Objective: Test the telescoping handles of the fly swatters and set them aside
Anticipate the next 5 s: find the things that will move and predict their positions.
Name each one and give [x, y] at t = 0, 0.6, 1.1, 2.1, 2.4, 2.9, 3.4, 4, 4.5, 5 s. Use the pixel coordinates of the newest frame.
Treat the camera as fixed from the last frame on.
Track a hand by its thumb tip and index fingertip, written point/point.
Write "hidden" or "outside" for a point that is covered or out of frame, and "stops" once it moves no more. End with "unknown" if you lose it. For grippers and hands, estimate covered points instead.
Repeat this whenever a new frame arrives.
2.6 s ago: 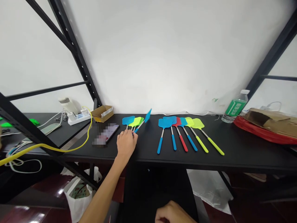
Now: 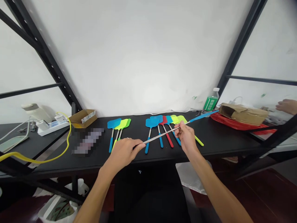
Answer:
blue telescoping fly swatter: [171, 131] [165, 132] [162, 123] [151, 128] [149, 129] [151, 127] [150, 127] [152, 132] [155, 132] [156, 133]
left hand: [143, 144]/[140, 150] [117, 143]/[116, 146] [124, 133]/[125, 132] [99, 128]/[92, 142] [96, 127]/[92, 142] [99, 126]/[98, 137] [97, 126]/[96, 136] [89, 127]/[93, 136] [74, 129]/[82, 137] [76, 130]/[82, 139]
right hand: [183, 120]/[177, 127] [208, 116]/[202, 123] [204, 115]/[197, 121] [207, 115]/[201, 121] [206, 115]/[201, 121] [206, 117]/[199, 120] [212, 117]/[203, 119] [224, 121]/[211, 122] [228, 122]/[218, 123] [228, 123]/[217, 122]

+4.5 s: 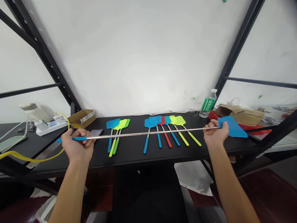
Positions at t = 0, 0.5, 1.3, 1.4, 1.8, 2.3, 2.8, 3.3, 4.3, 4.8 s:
blue telescoping fly swatter: [154, 133] [155, 133] [157, 133] [158, 133] [159, 131] [159, 133] [162, 133] [165, 135] [157, 124] [154, 137]
left hand: [73, 129]/[82, 137] [76, 130]/[81, 139] [85, 130]/[91, 143] [90, 130]/[94, 143] [102, 129]/[106, 142] [103, 131]/[106, 143] [107, 132]/[109, 145] [123, 136]/[126, 149] [103, 126]/[101, 140] [95, 126]/[92, 139]
right hand: [225, 122]/[215, 124] [225, 123]/[215, 123] [222, 122]/[212, 122] [220, 121]/[210, 122] [216, 119]/[204, 121] [216, 122]/[206, 122] [219, 120]/[207, 122] [205, 120]/[193, 124] [216, 114]/[212, 115] [209, 131]/[201, 124]

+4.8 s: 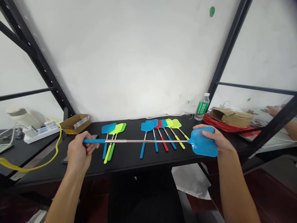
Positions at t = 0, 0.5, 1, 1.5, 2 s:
blue telescoping fly swatter: [151, 141] [149, 139] [153, 135] [154, 136] [152, 139]
right hand: [204, 134]/[197, 127] [199, 133]/[192, 127] [197, 128]/[197, 129] [193, 128]/[190, 123] [175, 131]/[172, 131]

